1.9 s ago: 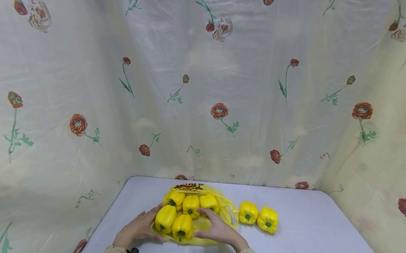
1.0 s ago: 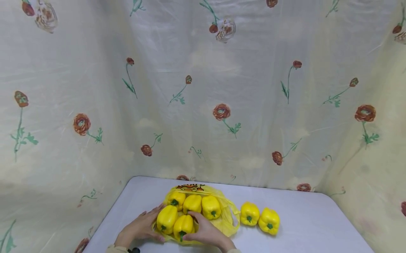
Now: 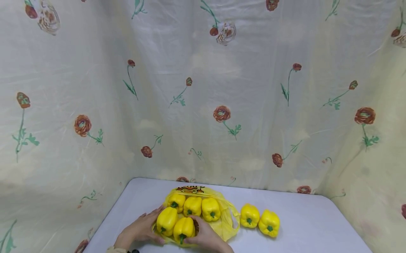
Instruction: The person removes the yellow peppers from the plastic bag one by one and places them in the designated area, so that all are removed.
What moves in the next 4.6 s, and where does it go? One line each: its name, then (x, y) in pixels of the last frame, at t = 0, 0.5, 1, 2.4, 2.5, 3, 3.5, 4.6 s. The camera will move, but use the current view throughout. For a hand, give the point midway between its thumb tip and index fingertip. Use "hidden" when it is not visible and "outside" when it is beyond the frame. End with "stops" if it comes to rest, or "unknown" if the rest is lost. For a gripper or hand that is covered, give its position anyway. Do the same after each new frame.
yellow bell pepper: (185, 230) (186, 229) (187, 226) (204, 217) (207, 215) (227, 208) (249, 207) (288, 217)
right hand: (191, 221) (192, 221) (194, 218) (208, 208) (212, 206) (230, 200) (251, 198) (287, 208)

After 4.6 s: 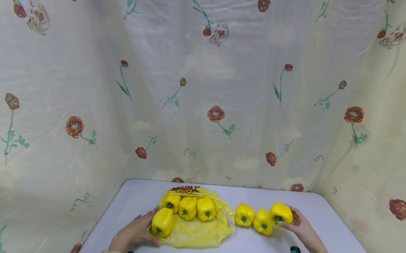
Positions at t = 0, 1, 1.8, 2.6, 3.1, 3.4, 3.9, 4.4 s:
yellow bell pepper: (282, 214) (285, 221) (285, 227) stops
right hand: (281, 206) (285, 212) (285, 219) stops

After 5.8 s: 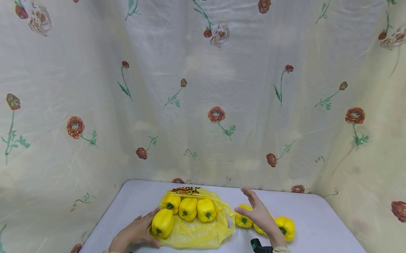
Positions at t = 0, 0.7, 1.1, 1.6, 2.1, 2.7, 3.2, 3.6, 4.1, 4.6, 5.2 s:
right hand: (241, 191) (220, 198) (214, 200) (210, 201) (206, 201) (195, 203) (186, 204) (179, 207) (173, 209) (172, 212) (171, 214)

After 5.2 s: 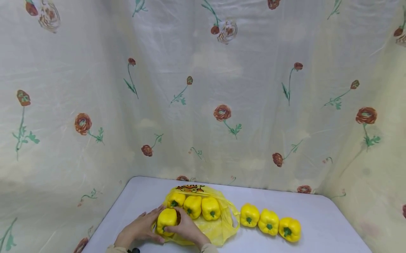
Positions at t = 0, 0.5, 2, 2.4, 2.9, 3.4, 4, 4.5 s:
yellow bell pepper: (167, 222) (167, 222) (173, 218) (176, 217) (185, 213) (199, 206) (228, 196) (251, 195)
right hand: (175, 211) (176, 212) (180, 208) (184, 206) (191, 204) (204, 196) (232, 189) (255, 187)

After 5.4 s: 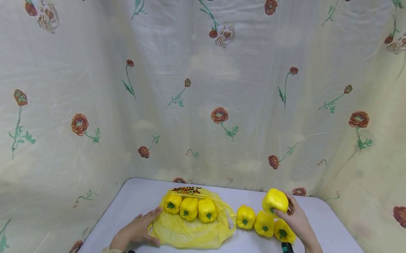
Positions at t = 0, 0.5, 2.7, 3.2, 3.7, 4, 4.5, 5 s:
yellow bell pepper: (275, 202) (290, 209) hidden hidden (308, 237) stops
right hand: (277, 194) (291, 200) unknown

